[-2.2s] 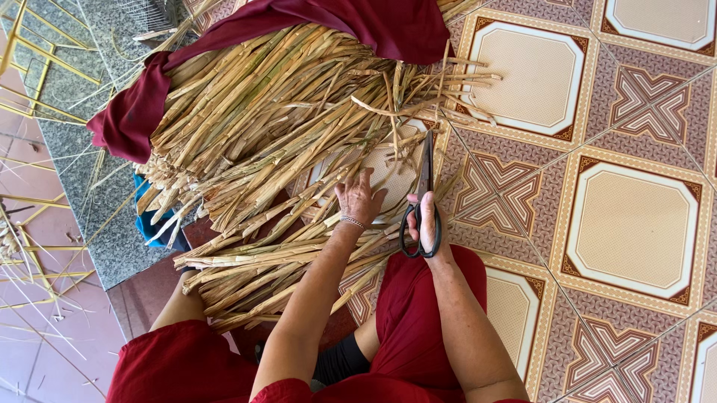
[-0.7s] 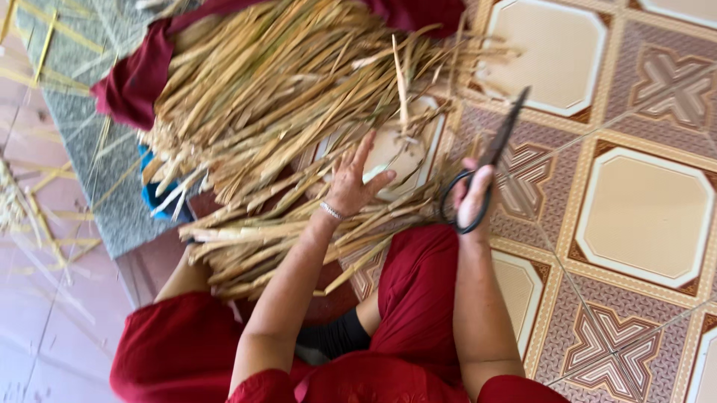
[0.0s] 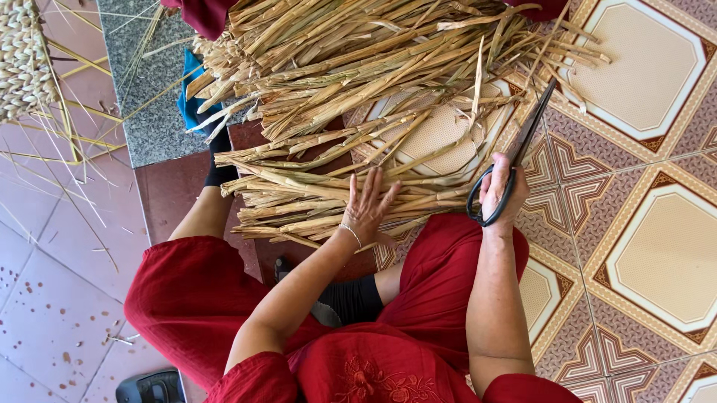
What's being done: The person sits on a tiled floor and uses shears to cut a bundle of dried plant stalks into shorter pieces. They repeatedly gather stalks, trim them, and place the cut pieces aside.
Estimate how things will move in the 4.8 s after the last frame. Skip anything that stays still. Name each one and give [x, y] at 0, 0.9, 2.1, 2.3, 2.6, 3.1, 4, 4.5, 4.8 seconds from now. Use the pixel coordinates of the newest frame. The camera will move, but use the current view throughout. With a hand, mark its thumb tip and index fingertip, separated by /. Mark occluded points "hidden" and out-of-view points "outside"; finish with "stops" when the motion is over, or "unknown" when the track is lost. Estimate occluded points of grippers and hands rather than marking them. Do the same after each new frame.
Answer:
large black-handled shears: [512, 160] [579, 184] [367, 175] [373, 170] [390, 139] [375, 140] stops
bundle of dried stalks: [342, 201] [383, 164] [215, 147] [202, 145] [143, 111] [64, 133] [166, 238] [248, 210] [131, 272]
left hand: [393, 249]/[397, 178] [401, 172]/[403, 157] [272, 175]/[269, 127] [266, 169]/[267, 129] [233, 150]/[228, 110] [170, 158]/[157, 116] [312, 217]/[221, 123] [321, 214]/[250, 156] [225, 226]/[210, 196]
right hand: [503, 156]/[491, 159] [578, 174]/[567, 159] [369, 209]/[358, 168] [373, 191]/[357, 179] [380, 149]/[390, 145] [373, 161]/[388, 126] [276, 230]/[283, 176] [275, 241]/[276, 199] [234, 224]/[232, 193]

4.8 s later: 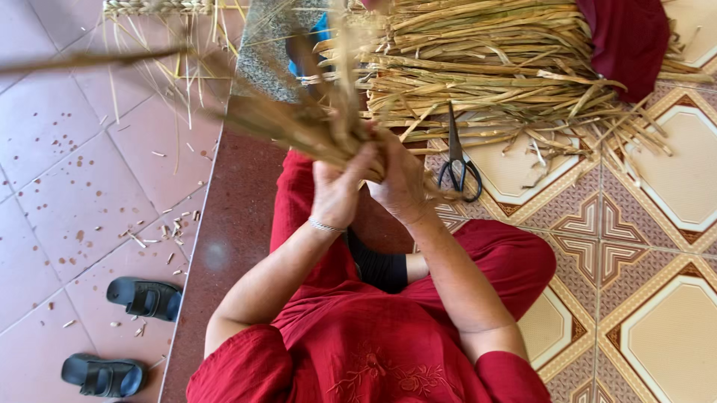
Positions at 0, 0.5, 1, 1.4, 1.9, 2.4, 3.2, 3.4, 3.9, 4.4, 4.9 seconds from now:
large black-handled shears: [456, 157] [456, 157] [456, 157] [456, 157] [453, 148] [455, 153] [430, 177] [432, 179] [447, 200] [466, 198] [429, 197]
bundle of dried stalks: [330, 140] [349, 194] [338, 207] [342, 197] [307, 157] [337, 163] [363, 188] [366, 191] [372, 200] [363, 206] [371, 196]
left hand: [367, 151]/[361, 125] [324, 228]/[322, 197] [363, 201]/[381, 175] [374, 194]/[384, 189] [336, 137]/[335, 106] [363, 137]/[367, 132] [391, 172]/[393, 159] [395, 176]/[396, 164] [405, 183]/[407, 172] [398, 186]/[400, 177] [395, 169]/[400, 172]
right hand: [360, 158]/[378, 130] [319, 212]/[312, 203] [318, 216]/[316, 220] [307, 218]/[303, 209] [442, 169]/[451, 154] [448, 172]/[467, 162] [434, 190]/[419, 172] [433, 192]/[422, 173] [451, 201]/[432, 198] [462, 198]/[454, 193] [428, 201]/[423, 190]

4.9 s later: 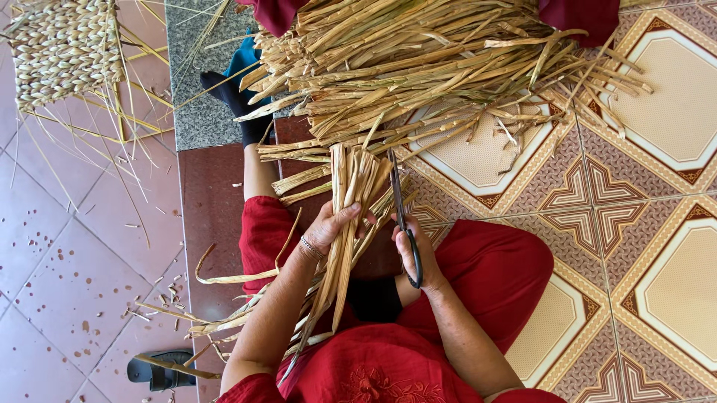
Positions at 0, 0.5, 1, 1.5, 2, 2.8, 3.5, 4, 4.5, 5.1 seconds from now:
large black-handled shears: [402, 222] [401, 223] [403, 224] [439, 211] [442, 211] [419, 216] [402, 222] [400, 225] [409, 221] [433, 214]
left hand: [356, 207]/[364, 205] [366, 214]/[366, 205] [371, 210]/[374, 208] [368, 218]/[363, 209] [374, 219]/[364, 206] [366, 210]/[365, 204] [367, 218]/[366, 208] stops
right hand: [399, 233]/[395, 215] [399, 234]/[394, 218] [399, 230]/[391, 227] [433, 219]/[425, 211] [433, 214]/[427, 210] [415, 222]/[406, 215] [401, 228]/[390, 223] [397, 231]/[386, 229] [414, 225]/[395, 223] [436, 216]/[415, 213]

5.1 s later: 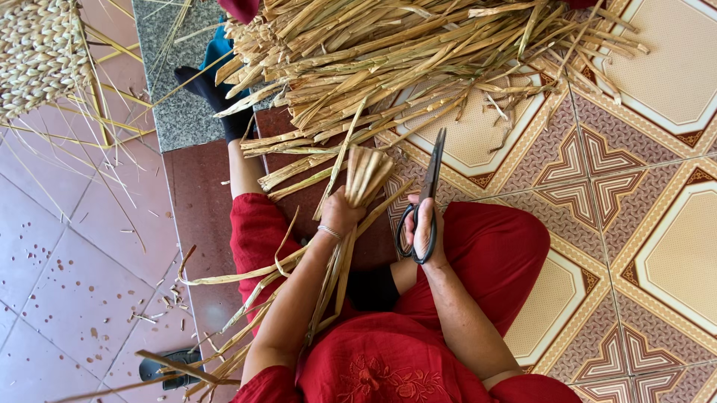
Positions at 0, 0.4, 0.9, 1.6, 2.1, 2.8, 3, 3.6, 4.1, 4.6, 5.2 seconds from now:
large black-handled shears: [427, 199] [395, 209] [393, 212] [397, 211] [432, 194] [401, 204] [401, 203] [402, 210] [407, 207] [412, 208] [399, 214]
left hand: [362, 209]/[352, 195] [359, 202]/[356, 189] [364, 207]/[361, 193] [362, 207]/[361, 195] [355, 198]/[343, 190] [359, 196]/[354, 181] [358, 198]/[355, 184] [362, 204]/[360, 191] [365, 211]/[366, 196] [358, 204]/[358, 194] [358, 201]/[355, 194]
right hand: [430, 201]/[409, 199] [391, 217]/[388, 208] [390, 216]/[385, 214] [400, 217]/[386, 217] [440, 196]/[415, 196] [395, 212]/[394, 203] [397, 211]/[395, 203] [400, 215]/[393, 217] [409, 211]/[394, 215] [406, 220]/[400, 202] [396, 223]/[388, 211]

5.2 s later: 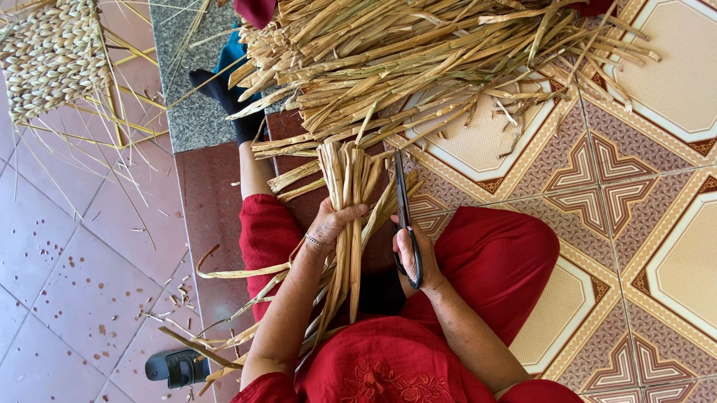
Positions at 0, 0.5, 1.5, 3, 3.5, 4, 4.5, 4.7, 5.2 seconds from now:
left hand: [364, 207]/[361, 200] [364, 206]/[364, 197] [372, 210]/[371, 201] [374, 212]/[372, 207] [375, 214]/[374, 203] [374, 210]/[372, 205] [372, 208]/[378, 200] [373, 208]/[371, 196] [368, 204]/[369, 199]

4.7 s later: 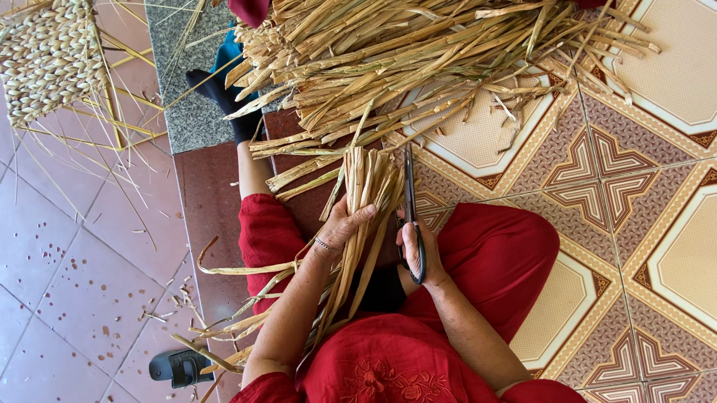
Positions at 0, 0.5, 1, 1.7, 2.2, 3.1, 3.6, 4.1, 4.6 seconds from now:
right hand: [408, 224]/[399, 213] [397, 230]/[396, 214] [395, 231]/[391, 229] [407, 228]/[402, 212] [396, 232]/[397, 217] [410, 225]/[401, 218] [400, 229]/[396, 216] [396, 232]/[395, 215] [396, 231]/[391, 227]

